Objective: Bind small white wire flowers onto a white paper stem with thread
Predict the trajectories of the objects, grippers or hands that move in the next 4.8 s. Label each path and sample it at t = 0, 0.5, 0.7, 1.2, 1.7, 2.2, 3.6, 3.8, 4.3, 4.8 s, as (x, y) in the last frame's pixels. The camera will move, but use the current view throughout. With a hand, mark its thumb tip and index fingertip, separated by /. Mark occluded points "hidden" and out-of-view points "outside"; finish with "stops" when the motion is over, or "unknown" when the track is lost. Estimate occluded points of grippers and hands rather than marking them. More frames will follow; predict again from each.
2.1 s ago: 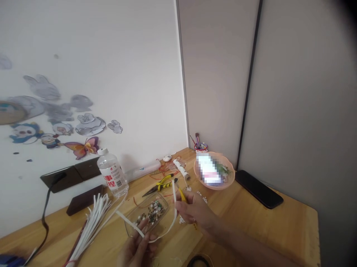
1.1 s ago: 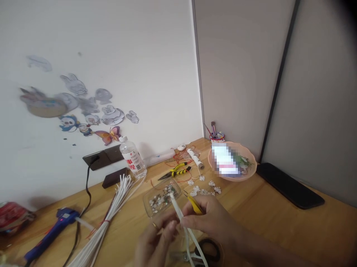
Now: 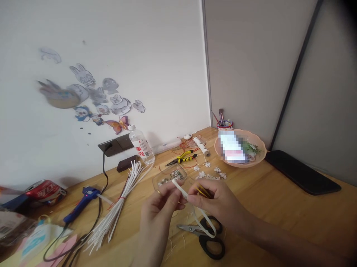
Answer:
white paper stem: (194, 204) (197, 209) (196, 210) (195, 211) (192, 210) (189, 210) (167, 188) (168, 186) (185, 198) (185, 195)
small yellow-handled pliers: (204, 192) (204, 193) (204, 193) (203, 194) (204, 198) (203, 199) (197, 190) (199, 187) (199, 198) (202, 190)
left hand: (181, 190)/(182, 184) (183, 194)/(185, 187) (182, 193)/(185, 187) (181, 193)/(185, 187) (182, 195)/(184, 192) (180, 193)/(182, 192) (147, 175)/(151, 173) (143, 174)/(147, 171) (178, 201)/(187, 199) (177, 197)/(181, 203)
right hand: (189, 196)/(192, 203) (188, 199)/(192, 205) (188, 198)/(190, 205) (188, 200)/(189, 205) (187, 208)/(193, 210) (185, 209)/(194, 213) (188, 198)/(185, 205) (189, 193)/(188, 200) (196, 198)/(185, 201) (191, 193)/(189, 193)

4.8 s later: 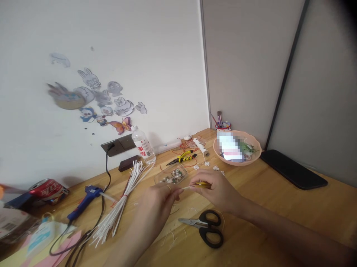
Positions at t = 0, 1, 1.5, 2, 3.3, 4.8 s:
white paper stem: (186, 188) (187, 194) (177, 219) (184, 221) (191, 198) (191, 203)
small yellow-handled pliers: (202, 184) (205, 193) (207, 226) (206, 227) (211, 195) (201, 192)
left hand: (179, 190)/(183, 197) (183, 197)/(187, 203) (178, 185)/(179, 188) (186, 188)/(184, 192) (186, 183)/(186, 186) (186, 191)/(188, 192)
right hand: (191, 187)/(190, 187) (193, 190)/(192, 194) (196, 211)/(180, 211) (196, 209)/(180, 211) (192, 190)/(193, 199) (187, 192)/(190, 198)

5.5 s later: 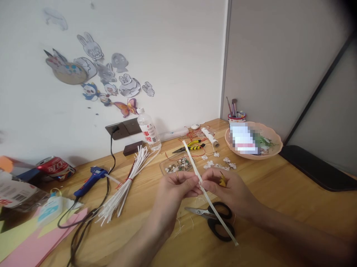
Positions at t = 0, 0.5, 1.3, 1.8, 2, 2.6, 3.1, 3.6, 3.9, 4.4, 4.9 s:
white paper stem: (203, 188) (205, 189) (207, 189) (208, 192) (208, 194) (209, 192) (208, 190) (207, 187) (208, 184) (209, 182) (210, 186)
small yellow-handled pliers: (222, 182) (224, 177) (224, 175) (234, 182) hidden hidden hidden hidden (232, 175) (231, 174) (228, 178)
left hand: (200, 177)/(203, 182) (202, 179)/(203, 179) (203, 179)/(208, 182) (202, 175)/(204, 185) (202, 178)/(204, 187) (203, 180)/(206, 188) (201, 179)/(206, 187) (204, 180)/(208, 186) (205, 178)/(206, 179) (209, 180)/(205, 179) (211, 186)/(211, 185)
right hand: (202, 182)/(205, 189) (204, 183)/(209, 189) (207, 182)/(214, 190) (207, 186)/(211, 191) (209, 188)/(212, 193) (210, 188)/(214, 195) (208, 185)/(214, 193) (206, 184)/(213, 191) (209, 182)/(213, 188) (215, 180)/(219, 189) (215, 190)/(217, 197)

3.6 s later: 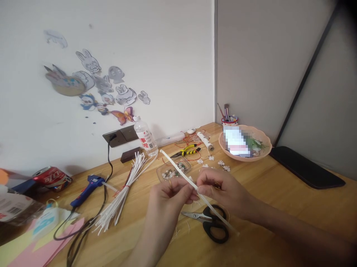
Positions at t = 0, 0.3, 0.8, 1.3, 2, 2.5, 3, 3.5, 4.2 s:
white paper stem: (197, 190) (198, 188) (199, 185) (199, 189) (201, 193) (201, 191) (200, 190) (196, 183) (172, 171)
small yellow-handled pliers: hidden (220, 177) (218, 176) (216, 180) (214, 180) (216, 179) (216, 180) (215, 176) (209, 177)
left hand: (195, 184)/(199, 189) (195, 182)/(197, 182) (198, 183)/(195, 183) (201, 189)/(200, 188) (199, 188)/(199, 186) (198, 189)/(199, 190) (198, 187)/(198, 187) (192, 178)/(190, 177) (195, 190)/(203, 186)
right hand: (197, 188)/(203, 193) (199, 185)/(203, 191) (203, 183)/(208, 191) (203, 192)/(206, 199) (202, 189)/(205, 195) (205, 189)/(206, 200) (203, 191)/(205, 202) (199, 185)/(205, 197) (193, 188)/(204, 194)

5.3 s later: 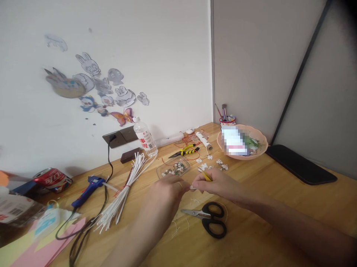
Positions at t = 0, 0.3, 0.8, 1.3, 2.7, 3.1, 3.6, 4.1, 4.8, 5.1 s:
white paper stem: (192, 187) (197, 182) (196, 180) (196, 180) (196, 185) (196, 184) (196, 181) (197, 181) stops
small yellow-handled pliers: (206, 176) (212, 168) (213, 171) (214, 173) (218, 172) (217, 171) (219, 170) (222, 171) (226, 177) (222, 178)
left hand: (190, 188)/(197, 189) (190, 183)/(195, 184) (196, 184)/(199, 183) (196, 184)/(200, 180) (197, 189)/(203, 187) (196, 189)/(205, 182) (196, 187)/(204, 183) (196, 188)/(201, 181) (199, 185)/(197, 184) (198, 182)/(199, 183)
right hand: (194, 185)/(200, 192) (198, 177)/(206, 187) (199, 176)/(201, 183) (198, 177)/(199, 180) (199, 179)/(201, 178) (199, 177)/(198, 176) (199, 176)/(200, 173) (199, 178)/(199, 176) (199, 179)/(202, 179) (199, 182)/(196, 177)

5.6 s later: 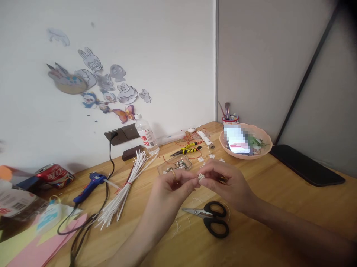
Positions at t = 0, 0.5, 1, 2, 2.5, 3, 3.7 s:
white paper stem: (200, 177) (198, 176) (198, 177) (186, 168) (183, 163) (186, 170) (184, 183)
small yellow-handled pliers: hidden hidden hidden (219, 170) (217, 170) (209, 184) (200, 208)
left hand: (198, 179)/(201, 182) (196, 178)/(199, 179) (197, 180)/(197, 177) (172, 169)/(174, 156) (171, 163)/(154, 153) (193, 173)/(197, 177) (187, 173)/(192, 184)
right hand: (200, 180)/(200, 180) (198, 179)/(200, 187) (200, 178)/(202, 180) (199, 177)/(204, 186) (197, 175)/(199, 182) (192, 190)/(203, 202) (196, 212)/(193, 213)

